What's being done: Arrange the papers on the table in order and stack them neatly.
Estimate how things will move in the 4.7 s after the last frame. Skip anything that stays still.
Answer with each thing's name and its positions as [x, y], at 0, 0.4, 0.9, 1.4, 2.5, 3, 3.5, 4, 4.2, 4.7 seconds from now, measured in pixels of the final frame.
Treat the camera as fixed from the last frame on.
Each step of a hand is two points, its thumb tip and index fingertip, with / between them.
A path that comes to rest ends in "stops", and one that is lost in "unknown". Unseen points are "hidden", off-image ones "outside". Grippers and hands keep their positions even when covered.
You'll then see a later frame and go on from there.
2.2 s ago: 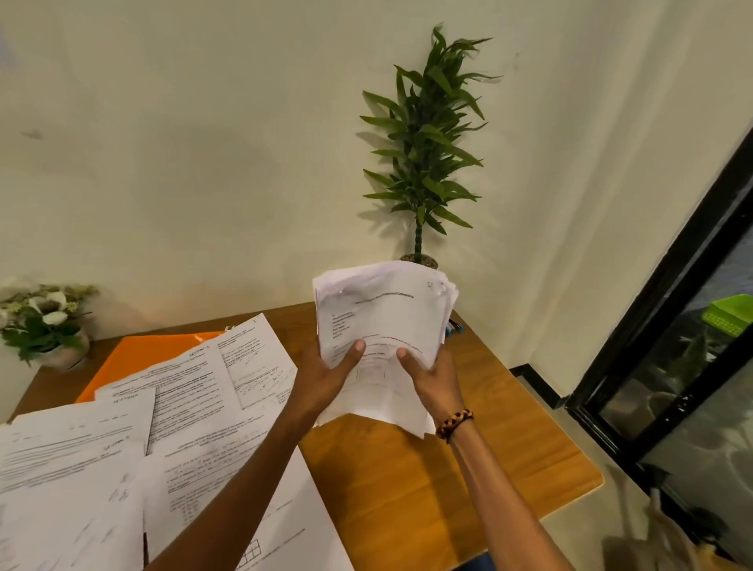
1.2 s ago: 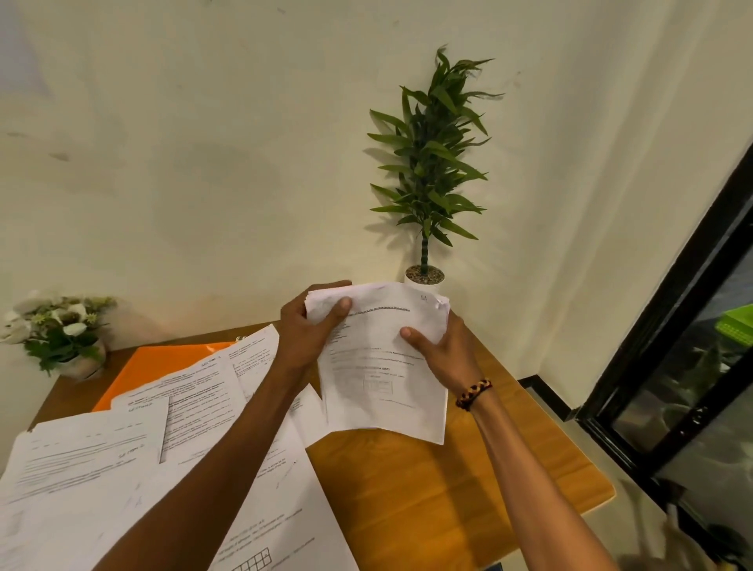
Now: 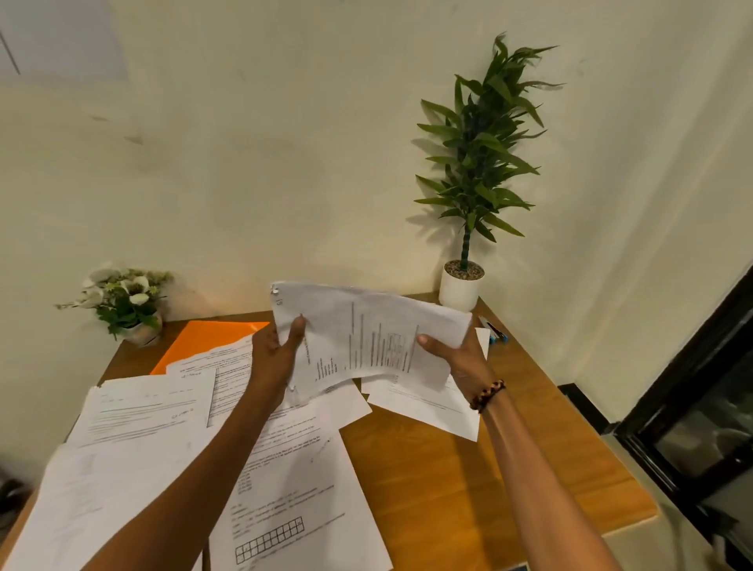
stack of printed papers: [367, 341] [368, 349] [366, 349] [378, 365] [384, 352] [395, 350] [385, 379] [382, 380] [370, 371] [379, 345]
left hand: [304, 318]/[307, 322] [332, 357]/[325, 343] [318, 345]/[312, 336] [314, 361]/[315, 354] [332, 357]/[332, 352] [329, 358]/[328, 351] [335, 359]/[326, 347] [335, 364]/[332, 355] [331, 352]/[323, 345] [346, 318]/[348, 315]
right hand: [420, 337]/[424, 313] [401, 355]/[408, 338] [419, 349]/[426, 339] [426, 363]/[434, 348] [437, 340]/[443, 330] [449, 344]/[454, 331] [432, 394]/[444, 375] [417, 397]/[435, 390] [416, 408]/[429, 388] [409, 328]/[412, 313]

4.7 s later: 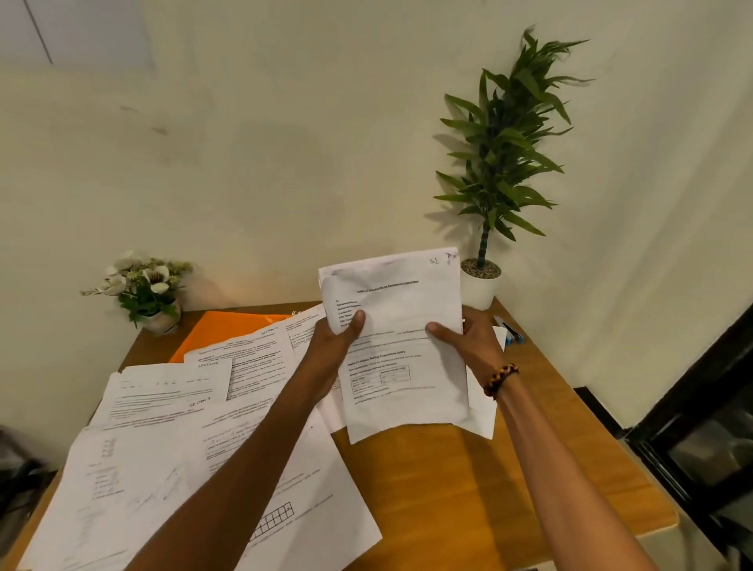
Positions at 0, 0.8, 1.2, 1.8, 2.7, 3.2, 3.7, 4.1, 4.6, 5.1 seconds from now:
stack of printed papers: [397, 341] [407, 339] [411, 345] [410, 335] [408, 341] [412, 399] [412, 427] [409, 432] [412, 424] [401, 452]
left hand: [364, 313]/[365, 310] [387, 317]/[378, 312] [389, 315]/[380, 311] [366, 276]/[379, 287] [372, 284]/[378, 299] [354, 286]/[369, 285] [360, 323]/[366, 323] [354, 327]/[367, 330] [354, 335]/[363, 335] [374, 354]/[379, 358]
right hand: [427, 325]/[430, 311] [435, 324]/[445, 313] [444, 331]/[447, 323] [440, 316]/[445, 300] [435, 329]/[438, 321] [435, 367]/[435, 343] [428, 407]/[428, 376] [423, 403]/[427, 373] [424, 400]/[428, 377] [445, 378]/[451, 362]

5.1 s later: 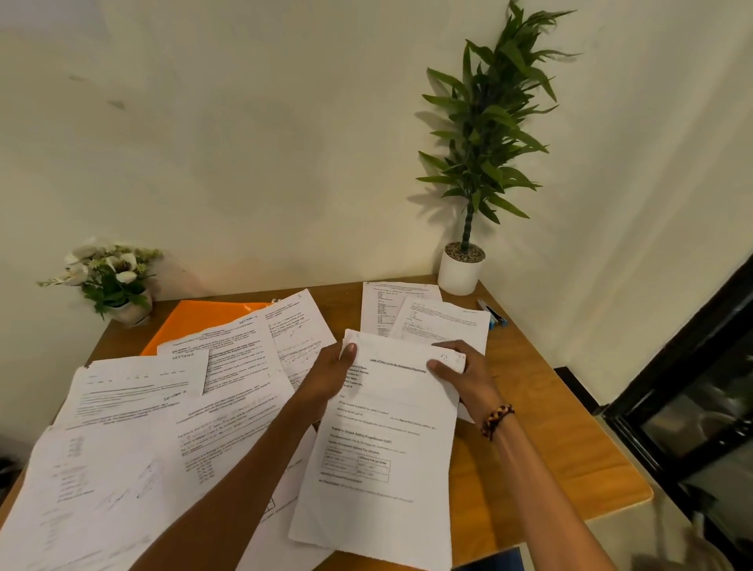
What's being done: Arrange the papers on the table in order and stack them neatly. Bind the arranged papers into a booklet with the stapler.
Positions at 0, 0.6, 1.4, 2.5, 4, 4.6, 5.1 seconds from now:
stack of printed papers: [385, 440] [381, 442] [383, 438] [371, 441] [382, 392] [385, 369] [388, 385]
blue and silver stapler: [489, 313] [489, 313] [489, 308] [441, 345] [472, 332] [464, 327] [469, 331]
left hand: [356, 342]/[361, 346] [382, 347]/[384, 360] [410, 354]/[405, 363] [418, 372]/[411, 380] [365, 299]/[372, 304] [335, 300]/[347, 306] [332, 316]/[342, 318]
right hand: [429, 364]/[434, 348] [446, 381]/[453, 385] [493, 325]/[497, 314] [436, 346]/[437, 345] [466, 332]/[457, 336] [468, 323]/[456, 335] [468, 326]/[466, 328]

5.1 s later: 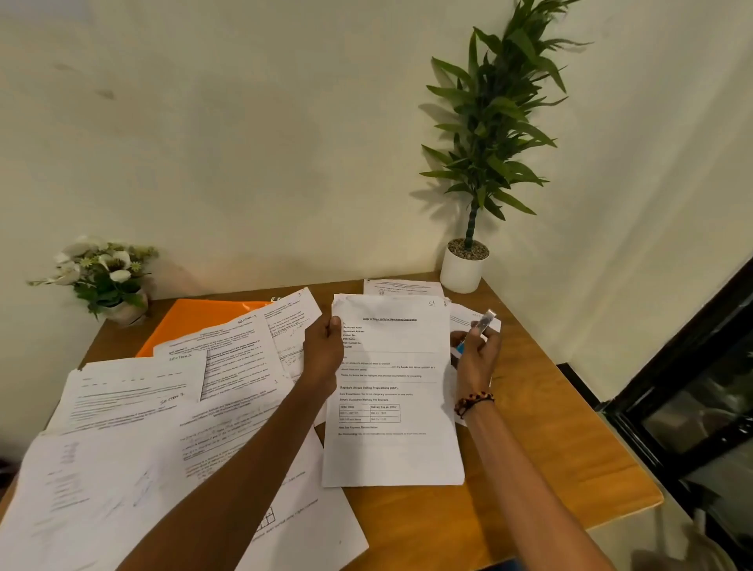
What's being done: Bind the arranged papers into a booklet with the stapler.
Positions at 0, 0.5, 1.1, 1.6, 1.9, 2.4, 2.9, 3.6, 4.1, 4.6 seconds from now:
stack of printed papers: [392, 386] [395, 392] [392, 402] [402, 414] [402, 415] [402, 417] [401, 418] [407, 421] [398, 423] [398, 438]
blue and silver stapler: [476, 332] [473, 320] [456, 328] [454, 330] [455, 331] [454, 333] [453, 335] [451, 337] [458, 323] [391, 303]
left hand: [334, 316]/[344, 318] [336, 324]/[347, 329] [340, 326]/[345, 322] [347, 328]/[347, 313] [349, 329]/[350, 322] [345, 326]/[344, 316] [346, 341]/[346, 334] [337, 354]/[344, 345] [340, 347]/[342, 338] [353, 346]/[354, 337]
right hand: [474, 326]/[472, 328] [453, 313]/[462, 322] [438, 337]/[443, 340] [438, 341]/[442, 341] [439, 342]/[443, 343] [437, 344]/[443, 344] [435, 347]/[441, 346] [436, 349]/[440, 349] [447, 314]/[451, 331] [386, 283]/[391, 290]

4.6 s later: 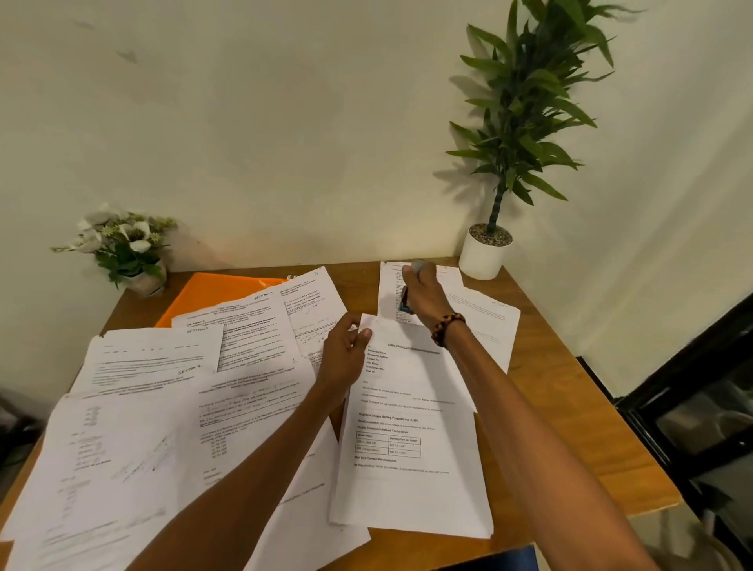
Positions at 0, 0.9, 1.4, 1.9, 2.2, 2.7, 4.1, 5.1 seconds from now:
stack of printed papers: [412, 421] [400, 444] [393, 443] [396, 444] [396, 444] [403, 444] [443, 415] [564, 420]
blue and silver stapler: [411, 286] [385, 312] [382, 314] [381, 314] [379, 309] [379, 310] [436, 316] [517, 331]
left hand: [370, 328]/[371, 319] [384, 333]/[374, 312] [376, 329]/[367, 319] [381, 331]/[381, 343] [383, 329]/[380, 347] [381, 336]/[382, 349] [389, 336]/[387, 330] [492, 383]/[477, 356]
right hand: [406, 265]/[411, 273] [374, 283]/[387, 297] [372, 276]/[374, 306] [376, 276]/[382, 306] [383, 277]/[383, 303] [381, 276]/[380, 306] [424, 329]/[434, 325] [535, 345]/[528, 328]

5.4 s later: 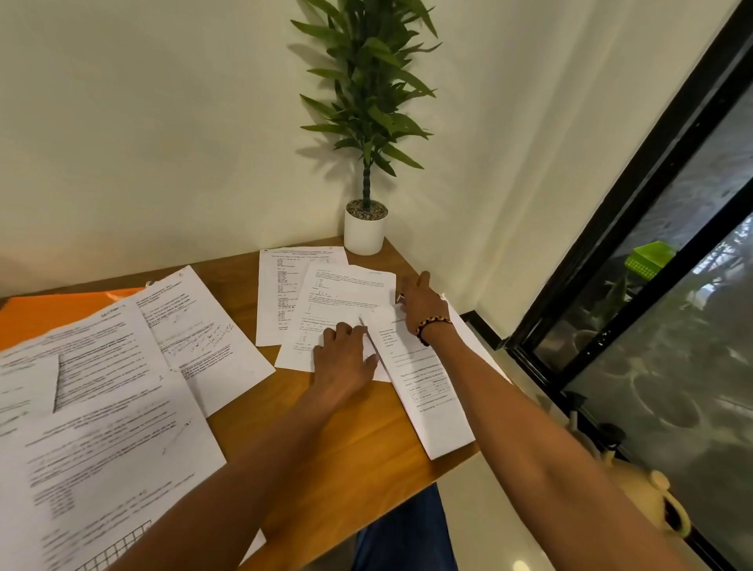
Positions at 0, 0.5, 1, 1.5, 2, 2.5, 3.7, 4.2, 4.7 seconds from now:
stack of printed papers: [433, 371] [451, 365] stops
blue and silver stapler: [401, 299] [396, 317] [418, 333] stops
printed question sheet: [339, 317] [339, 317] [339, 317] [329, 313] [295, 338] [304, 338] [297, 336] [273, 359] [274, 363]
left hand: [378, 352]/[362, 324] [377, 354]/[363, 328] [351, 345]/[336, 320] [335, 341]/[315, 314] [288, 329]/[270, 308] [299, 355]/[284, 312] [283, 297]/[278, 289] [255, 315]/[257, 313] [257, 317]/[259, 313]
right hand: [414, 314]/[410, 287] [388, 328]/[402, 309] [366, 320]/[375, 301] [337, 329]/[347, 309] [288, 328]/[297, 311] [312, 315]/[318, 295] [317, 282]/[311, 293] [306, 293]/[334, 285] [304, 287]/[314, 296]

